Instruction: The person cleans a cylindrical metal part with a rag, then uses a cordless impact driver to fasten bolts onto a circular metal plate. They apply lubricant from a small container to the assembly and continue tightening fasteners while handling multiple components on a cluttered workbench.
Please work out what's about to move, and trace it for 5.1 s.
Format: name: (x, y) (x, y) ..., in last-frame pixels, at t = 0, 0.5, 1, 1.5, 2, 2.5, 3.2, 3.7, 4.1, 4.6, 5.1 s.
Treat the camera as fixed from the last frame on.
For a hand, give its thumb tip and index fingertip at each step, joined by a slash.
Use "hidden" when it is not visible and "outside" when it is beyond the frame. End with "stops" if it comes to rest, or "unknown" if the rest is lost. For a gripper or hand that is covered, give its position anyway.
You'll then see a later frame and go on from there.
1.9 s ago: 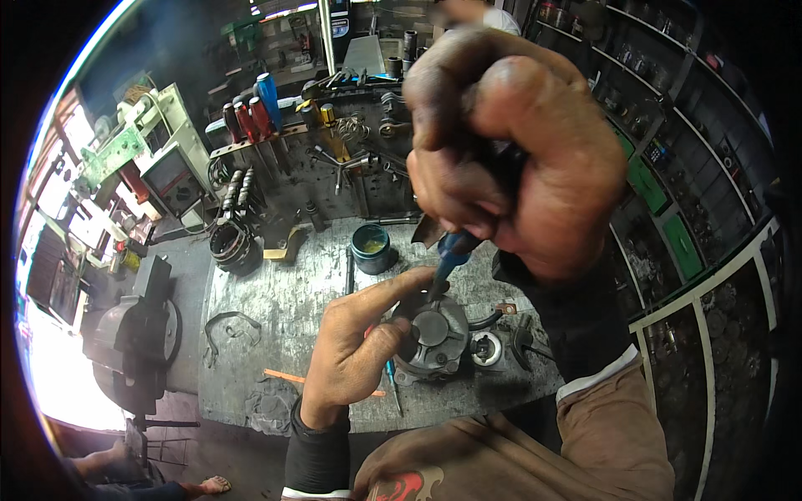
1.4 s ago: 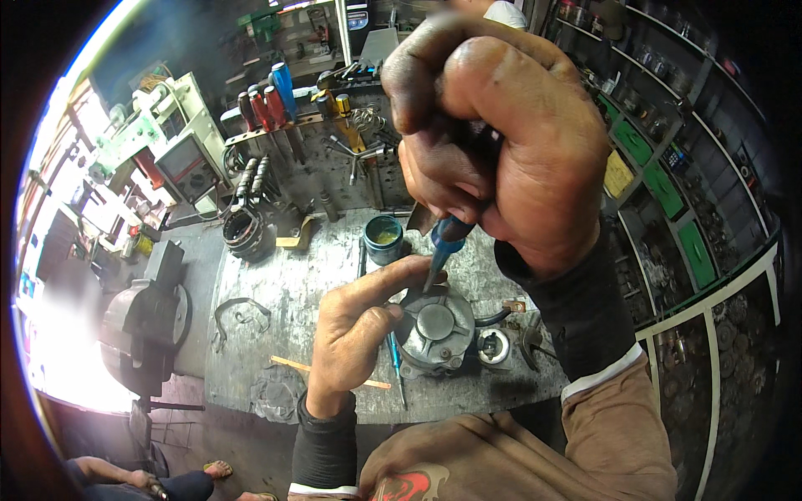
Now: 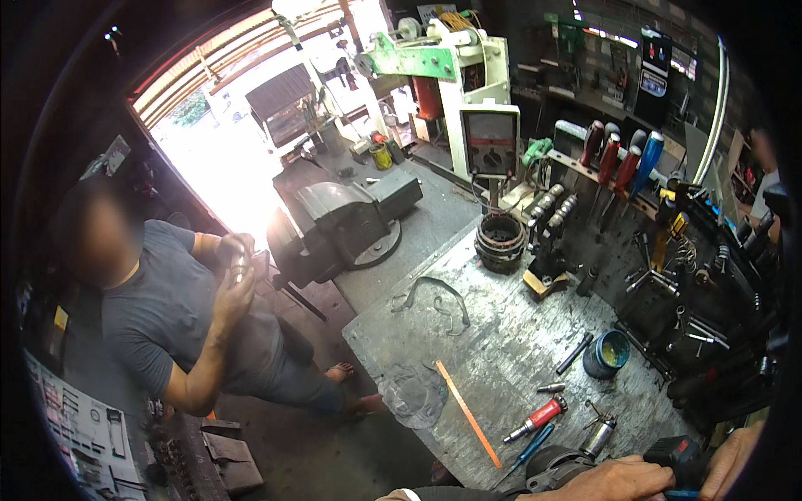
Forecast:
blue-handled screwdriver: hidden hidden (682, 494) (648, 493) (632, 491) (623, 490) stops
starter motor with round metal end plate: (564, 473) (570, 468) (569, 474) outside (589, 484) (586, 477) stops
cylindrical metal solenoid: (598, 436) (598, 436) (598, 436) (598, 436) (598, 436) (606, 426) outside outside outside outside outside
dirty gray rag: (412, 393) (412, 393) (412, 393) (412, 393) (412, 393) (412, 393) (406, 397) (392, 493) outside outside outside
left hand: outside/(658, 497) outside (655, 499)/(657, 488) outside/(615, 443) outside/(630, 438) (491, 404)/(496, 367) (389, 384)/(400, 377) (376, 479)/(392, 472) outside/(427, 488) outside/(440, 491) (440, 487)/(442, 474)

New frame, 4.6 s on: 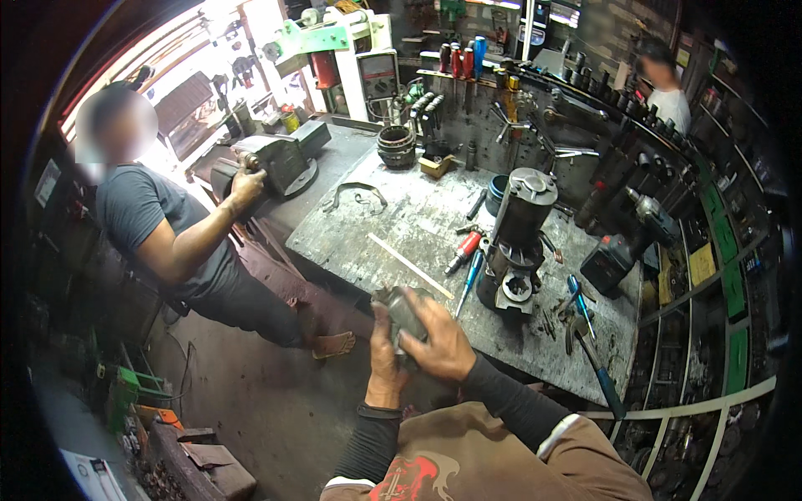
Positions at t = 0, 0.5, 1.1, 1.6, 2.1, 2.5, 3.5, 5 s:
cylindrical metal solenoid: (405, 321) (413, 328) (385, 326) (383, 336) (396, 320) (406, 325) (415, 333) (445, 335)
dirty gray rag: (396, 338) (414, 328) (386, 329) (386, 343) (424, 338) (430, 372) (439, 370) (412, 332)
left hand: (374, 308)/(407, 297) (407, 304)/(404, 305) (357, 307)/(377, 299) (364, 313)/(382, 306) (370, 303)/(381, 298) (381, 304)/(393, 299) (387, 314)/(402, 319) (405, 319)/(412, 317)
right hand: (400, 336)/(409, 288) (417, 313)/(406, 303) (384, 308)/(377, 290) (399, 346)/(385, 327) (426, 320)/(425, 317) (433, 332)/(424, 343) (441, 360)/(441, 342) (438, 354)/(443, 336)

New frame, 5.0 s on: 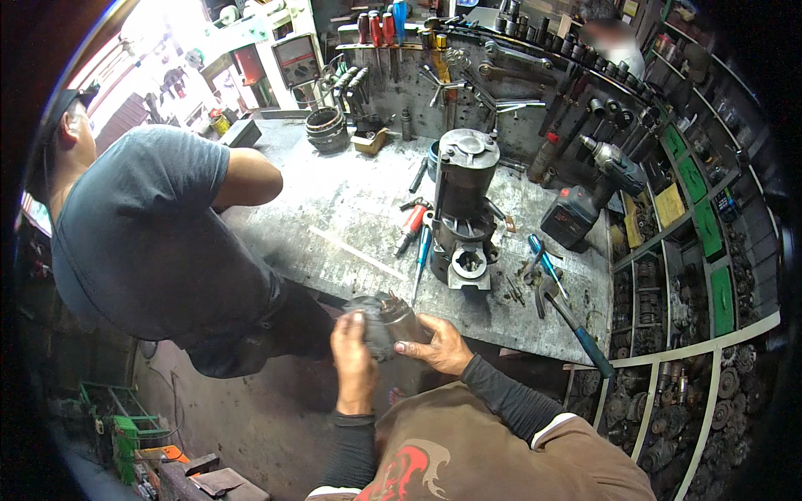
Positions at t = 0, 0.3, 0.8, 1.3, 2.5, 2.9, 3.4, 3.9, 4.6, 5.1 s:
cylindrical metal solenoid: (401, 326) (395, 329) (406, 340) (405, 342) (379, 361) (377, 355) (358, 354) (358, 342) (345, 329) (352, 344)
dirty gray rag: (368, 326) (390, 326) (405, 345) (370, 352) (328, 374) (375, 381) (340, 361) (310, 358) (347, 353) (359, 322)
left hand: (357, 314)/(366, 310) (381, 303)/(362, 284) (393, 322)/(390, 316) (327, 310)/(359, 308) (301, 366)/(306, 327) (330, 364)/(348, 335) (317, 331)/(338, 307) (295, 349)/(305, 328) (323, 332)/(344, 307) (314, 331)/(340, 312)
right hand: (399, 345)/(403, 324) (396, 363)/(407, 321) (408, 375)/(413, 326) (410, 367)/(409, 320) (388, 394)/(370, 346) (397, 379)/(367, 360) (365, 378)/(352, 347) (354, 372)/(354, 316) (344, 350)/(340, 332) (362, 356)/(363, 308)

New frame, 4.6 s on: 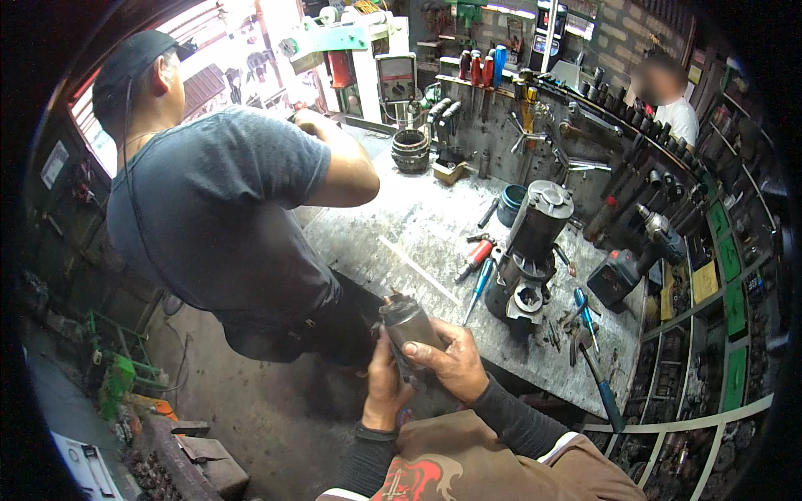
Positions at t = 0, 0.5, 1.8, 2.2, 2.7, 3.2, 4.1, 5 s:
cylindrical metal solenoid: (411, 331) (407, 348) (406, 333) (403, 349) (403, 341) (438, 334) (421, 364) (418, 358)
dirty gray rag: (395, 357) (415, 331) (406, 330) (444, 350) (428, 374) (461, 385) (571, 341) (571, 341)
left hand: (383, 331)/(408, 313) (375, 328)/(402, 317) (389, 315)/(407, 312) (380, 318)/(394, 325) (372, 314)/(401, 321) (407, 303)/(429, 308) (401, 337)/(407, 340) (399, 343)/(402, 335)
right hand: (409, 348)/(403, 333) (413, 361)/(425, 318) (422, 309)/(423, 307) (448, 326)/(446, 329) (433, 375)/(441, 360) (458, 363)/(462, 357) (522, 210)/(521, 204) (572, 242)/(562, 224)

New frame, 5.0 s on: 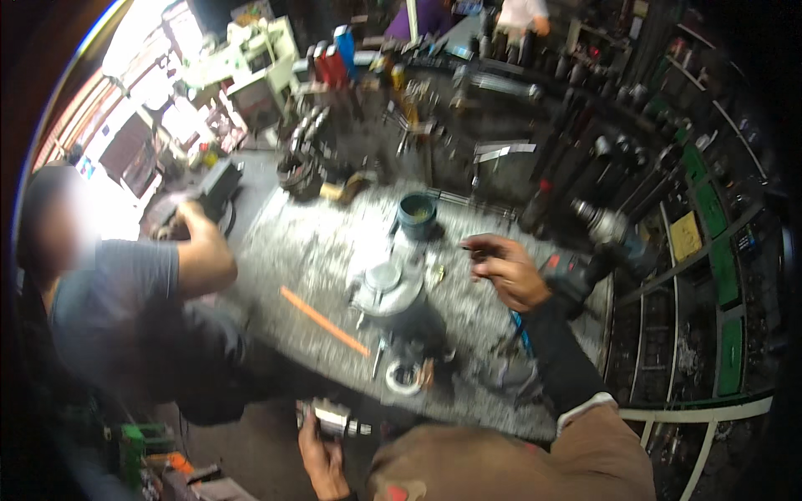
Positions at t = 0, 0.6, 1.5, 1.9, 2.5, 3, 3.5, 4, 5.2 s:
cylindrical metal solenoid: (331, 420) (323, 402) (367, 388) (383, 377) (387, 376) (384, 382) (391, 386) (391, 385) (374, 378)
small dark bolt: hidden hidden (440, 280) (440, 280) (440, 280) (440, 280) (440, 280) (432, 284) (388, 376)
left hand: (306, 411)/(313, 398) (288, 399)/(311, 371) (379, 406)/(326, 351) (404, 385)/(342, 347) (409, 390)/(327, 352) (407, 400)/(335, 364) (392, 410)/(374, 358) (407, 409)/(375, 357) (386, 402)/(336, 340)
right hand: (481, 270)/(466, 246) (403, 453)/(374, 425) (507, 375)/(504, 354) (502, 383)/(499, 371) (507, 381)/(504, 370) (506, 378)/(508, 369) (460, 306)/(458, 296) (442, 282)/(433, 276) (403, 380)/(404, 366)

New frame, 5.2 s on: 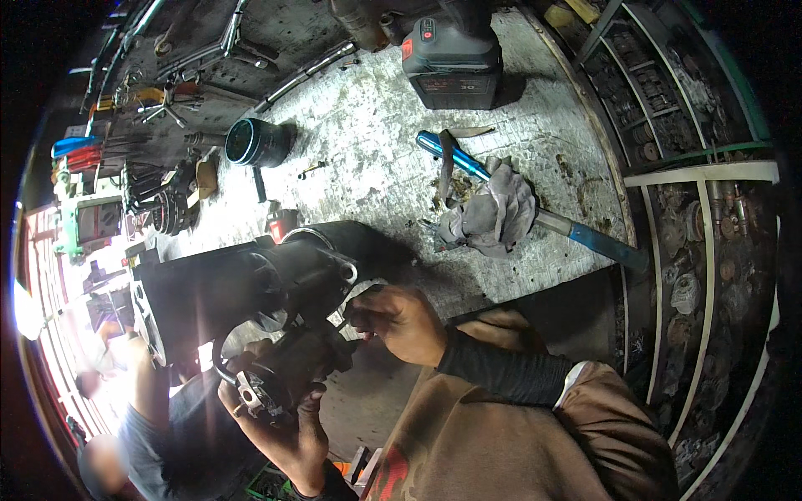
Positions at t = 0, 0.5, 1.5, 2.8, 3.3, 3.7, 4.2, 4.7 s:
left hand: (316, 388)/(229, 365) (311, 390)/(217, 375) (315, 389)/(215, 373) unknown
right hand: (360, 316)/(345, 305) (357, 320)/(343, 313) (337, 321)/(334, 330) (341, 337)/(330, 340) (342, 336)/(332, 341) (343, 329)/(336, 341) (338, 318)/(336, 341) (339, 321)/(335, 342)

